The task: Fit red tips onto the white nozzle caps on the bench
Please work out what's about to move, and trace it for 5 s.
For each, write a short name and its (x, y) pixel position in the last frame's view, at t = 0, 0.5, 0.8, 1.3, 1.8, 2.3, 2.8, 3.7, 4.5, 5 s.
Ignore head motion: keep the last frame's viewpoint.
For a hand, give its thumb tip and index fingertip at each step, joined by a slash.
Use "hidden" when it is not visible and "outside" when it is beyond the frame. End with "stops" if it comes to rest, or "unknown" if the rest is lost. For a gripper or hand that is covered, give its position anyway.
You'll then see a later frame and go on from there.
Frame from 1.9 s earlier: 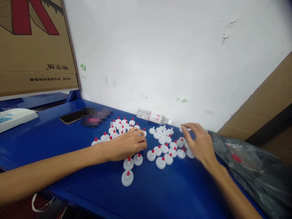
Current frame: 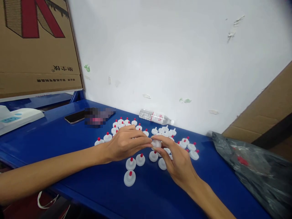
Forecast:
white nozzle cap: (156, 144) (152, 143) hidden hidden hidden (155, 149) (178, 133) hidden hidden hidden
small red tip: hidden hidden hidden hidden hidden (151, 146) (175, 128) hidden hidden hidden
left hand: (151, 145)/(152, 142) (150, 149)/(152, 147) (152, 151)/(157, 142) (153, 156)/(159, 143) (152, 157)/(159, 145) (150, 148)/(153, 143) (143, 142)/(144, 143) (143, 148)/(147, 148) (137, 145)/(147, 150) (137, 144)/(146, 148)
right hand: (158, 148)/(152, 138) (149, 159)/(150, 137) (150, 158)/(150, 136) (149, 158)/(146, 141) (150, 159)/(145, 145) (153, 153)/(150, 139) (174, 134)/(176, 126) (178, 136)/(175, 141) (179, 135)/(176, 139) (171, 129)/(171, 135)

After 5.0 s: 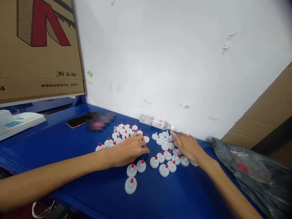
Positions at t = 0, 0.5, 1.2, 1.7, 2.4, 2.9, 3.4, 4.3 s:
white nozzle cap: hidden (166, 139) (155, 145) hidden hidden hidden hidden (162, 142)
left hand: (138, 150)/(147, 154) (143, 144)/(152, 144) (147, 144)/(152, 143) (153, 153)/(148, 151) (152, 159)/(161, 143) (152, 162)/(161, 143) (154, 165)/(162, 142) (146, 149)/(146, 149)
right hand: (171, 134)/(171, 140) (162, 138)/(165, 136) (155, 150)/(154, 150) (156, 151)/(150, 147) (142, 164)/(140, 153) (141, 166)/(140, 160) (140, 168)/(140, 156) (160, 143)/(159, 138)

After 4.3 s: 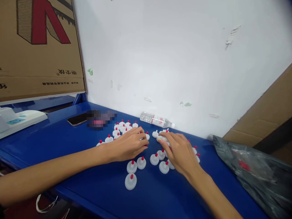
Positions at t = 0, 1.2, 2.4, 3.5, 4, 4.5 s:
left hand: (147, 146)/(146, 146) (145, 144)/(153, 143) (146, 141)/(152, 145) (149, 145)/(155, 138) (146, 143)/(156, 135) (150, 145)/(155, 135)
right hand: (160, 140)/(159, 135) (166, 139)/(160, 134) (161, 144)/(153, 135) (150, 149)/(150, 132) (149, 149)/(150, 134) (148, 148)/(153, 140)

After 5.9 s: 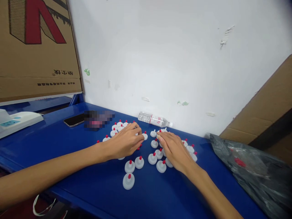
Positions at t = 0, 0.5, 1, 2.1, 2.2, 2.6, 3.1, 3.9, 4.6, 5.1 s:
white nozzle cap: hidden hidden (164, 133) (157, 135) (156, 137) (154, 140) (153, 141) (152, 139) (153, 139) (153, 132)
left hand: (142, 140)/(143, 142) (140, 145)/(140, 146) (141, 150)/(140, 148) (141, 139)/(153, 137) (142, 138)/(153, 136) (144, 140)/(153, 136) (145, 141)/(153, 137) (145, 139)/(152, 135) (145, 136)/(150, 136) (148, 143)/(150, 138)
right hand: (160, 138)/(155, 133) (160, 138)/(157, 146) (167, 135)/(162, 134) (158, 140)/(153, 128) (158, 142)/(152, 128) (155, 144)/(150, 130) (153, 145)/(149, 131) (153, 146)/(151, 131) (155, 144)/(150, 133) (147, 152)/(150, 129)

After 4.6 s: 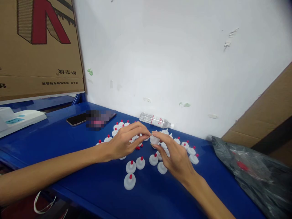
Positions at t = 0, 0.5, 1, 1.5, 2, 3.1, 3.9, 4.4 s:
white nozzle cap: (155, 139) (155, 133) hidden hidden hidden (183, 130) hidden hidden
small red tip: (149, 136) (150, 140) hidden hidden hidden (184, 127) hidden hidden
left hand: (147, 137)/(152, 137) (149, 144)/(152, 139) (151, 148)/(156, 130) (150, 151)/(159, 135) (150, 152)/(156, 139) (143, 149)/(142, 147) (139, 148)/(139, 152) (139, 146)/(140, 147)
right hand: (157, 145)/(152, 134) (149, 153)/(152, 130) (149, 152)/(149, 132) (148, 154)/(145, 137) (147, 157)/(145, 138) (181, 127)/(183, 127) (174, 131)/(171, 132) (171, 130)/(170, 135)

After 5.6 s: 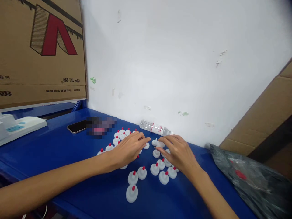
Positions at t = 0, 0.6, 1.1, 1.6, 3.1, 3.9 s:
white nozzle cap: (160, 144) (152, 142) (153, 143) (151, 145) (169, 137) hidden
left hand: (143, 144)/(149, 142) (146, 141)/(147, 142) (149, 143)/(150, 145) (155, 151)/(158, 141) (141, 157)/(139, 155) (139, 157)/(137, 157)
right hand: (157, 146)/(159, 142) (159, 146)/(152, 145) (159, 147)/(151, 147) (157, 151)/(151, 155) (170, 137)/(166, 141) (176, 133)/(170, 135)

